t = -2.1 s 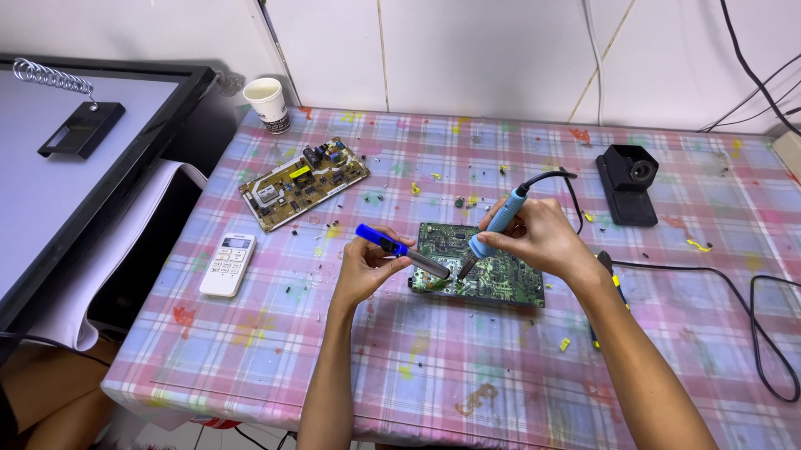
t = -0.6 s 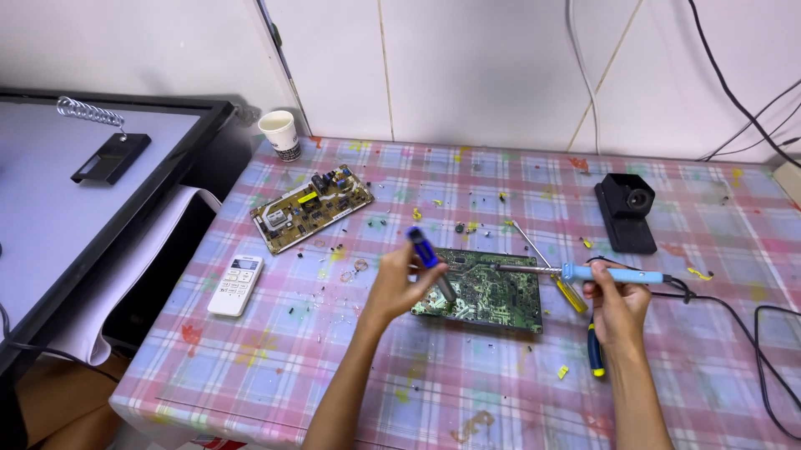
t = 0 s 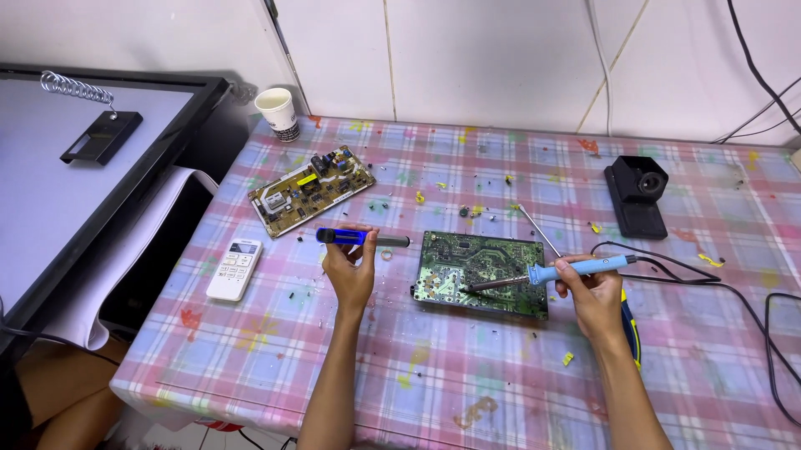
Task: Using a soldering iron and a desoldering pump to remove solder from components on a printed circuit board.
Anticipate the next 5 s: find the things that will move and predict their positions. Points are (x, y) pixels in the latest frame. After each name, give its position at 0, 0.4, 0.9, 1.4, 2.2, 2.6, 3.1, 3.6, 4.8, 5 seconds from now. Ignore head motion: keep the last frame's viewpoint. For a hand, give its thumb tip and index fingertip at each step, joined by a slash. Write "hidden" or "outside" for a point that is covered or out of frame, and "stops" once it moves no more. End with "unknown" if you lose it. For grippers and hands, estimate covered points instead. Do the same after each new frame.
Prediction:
light blue soldering iron: (552, 273) (546, 270) (550, 273) (549, 274) (549, 273) (543, 266) (500, 247) (492, 243) (477, 238) (479, 239)
blue and grey desoldering pump: (364, 238) (347, 237) (353, 237) (352, 238) (352, 239) (350, 238) (358, 240) (357, 239) (344, 240) (340, 242)
left hand: (373, 233)/(355, 228) (352, 230)/(338, 226) (356, 229)/(341, 225) (355, 229)/(340, 226) (356, 229)/(341, 226) (355, 228)/(338, 224) (364, 231)/(348, 227) (363, 230)/(347, 225) (339, 227)/(333, 220) (335, 226)/(332, 218)
right hand: (556, 261)/(556, 261) (552, 256)/(553, 261) (560, 256)/(561, 262) (560, 256)/(560, 262) (560, 256)/(561, 263) (547, 254)/(551, 260) (492, 248)/(491, 241) (481, 247)/(483, 235) (462, 247)/(468, 233) (464, 248)/(469, 235)

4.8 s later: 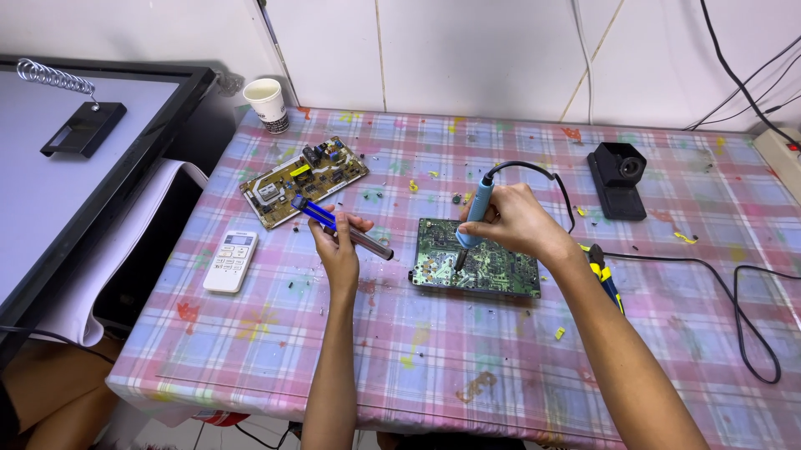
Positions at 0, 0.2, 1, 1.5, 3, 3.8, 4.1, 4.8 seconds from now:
light blue soldering iron: (474, 221) (476, 222) (482, 224) (476, 224) (481, 221) (546, 253) (550, 251) (534, 260)
blue and grey desoldering pump: (343, 228) (339, 229) (338, 245) (343, 248) (359, 230) (345, 225) (367, 222) (403, 251)
left hand: (338, 214)/(332, 208) (335, 213)/(330, 206) (302, 227)/(340, 245) (329, 225)/(329, 224) (366, 222)/(356, 209) (350, 219)/(330, 212) (383, 221)/(361, 202) (414, 248)/(401, 243)
right hand: (460, 230)/(466, 217) (463, 230)/(466, 219) (473, 232)/(471, 223) (464, 231)/(465, 222) (470, 222)/(472, 215) (551, 239)/(547, 244) (557, 239)/(554, 243) (539, 248)/(537, 253)

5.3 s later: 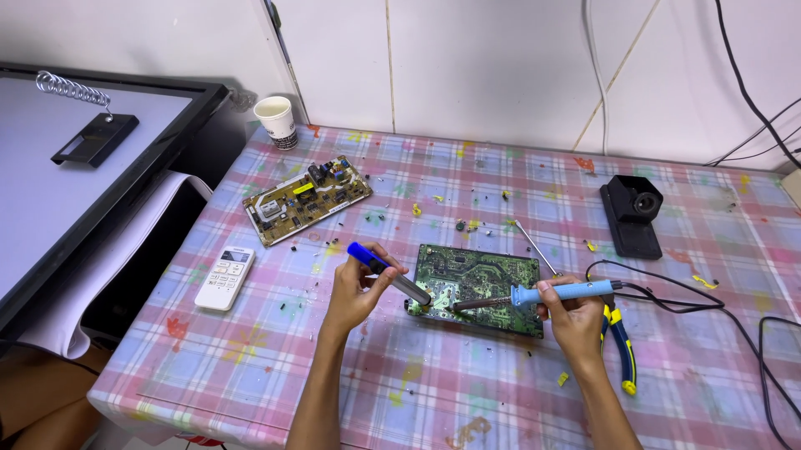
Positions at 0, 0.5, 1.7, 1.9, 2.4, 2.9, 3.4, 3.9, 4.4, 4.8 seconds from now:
light blue soldering iron: (536, 295) (533, 295) (484, 260) (486, 261) (485, 250) (487, 266) (538, 299) stops
blue and grey desoldering pump: (390, 274) (386, 269) (369, 268) (364, 264) (382, 272) (387, 272) (392, 273) (392, 275) stops
left hand: (395, 267)/(386, 256) (395, 272)/(379, 249) (381, 262)/(360, 249) (377, 261)/(356, 249) (390, 269)/(372, 254) (397, 271)/(377, 257) (403, 272)/(382, 258) (402, 275)/(382, 260) stops
right hand: (541, 283)/(539, 288) (533, 290)/(531, 287) (467, 264)/(471, 257) (470, 260)/(474, 254) (474, 254)/(478, 246) (476, 273)/(481, 263) (548, 288)/(547, 291) (546, 293)/(543, 297) stops

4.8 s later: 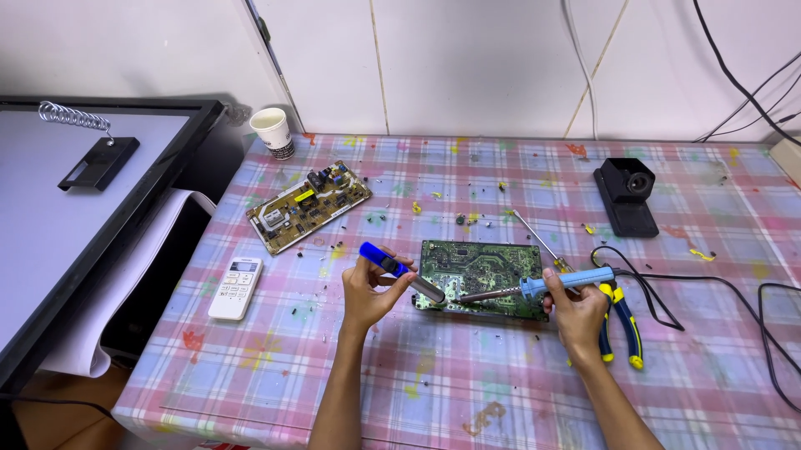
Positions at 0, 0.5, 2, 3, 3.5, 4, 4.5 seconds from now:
light blue soldering iron: (541, 286) (543, 291) (501, 266) (487, 259) stops
blue and grey desoldering pump: (403, 273) (403, 272) (377, 259) (391, 273) (395, 278) stops
left hand: (413, 271)/(393, 257) (412, 274)/(394, 258) (385, 259)/(360, 247) (398, 278)/(377, 259) (402, 285)/(381, 267) stops
right hand: (546, 271)/(545, 284) (550, 276)/(548, 284) (493, 271)/(493, 259) (481, 264)/(480, 252) stops

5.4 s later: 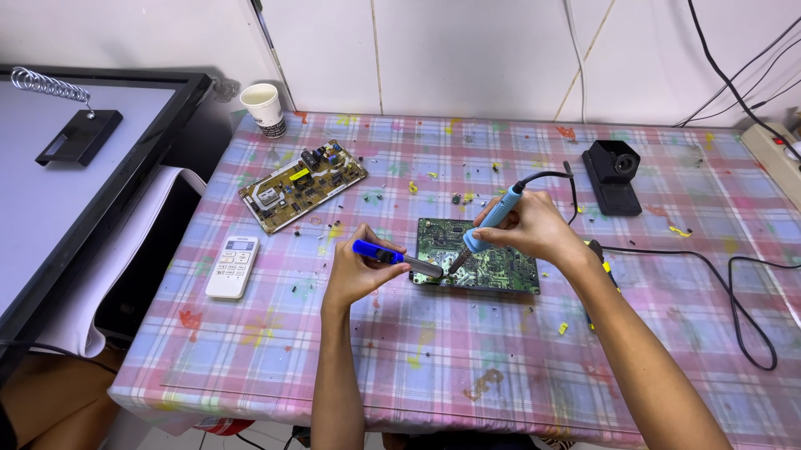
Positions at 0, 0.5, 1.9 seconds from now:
light blue soldering iron: (484, 231) (488, 232) (568, 251)
blue and grey desoldering pump: (398, 257) (397, 258) (432, 249)
left hand: (409, 266)/(384, 252) (409, 267)/(383, 252) (445, 251)/(434, 238)
right hand: (479, 235)/(478, 225) (485, 235)/(483, 226) (575, 244)/(576, 244)

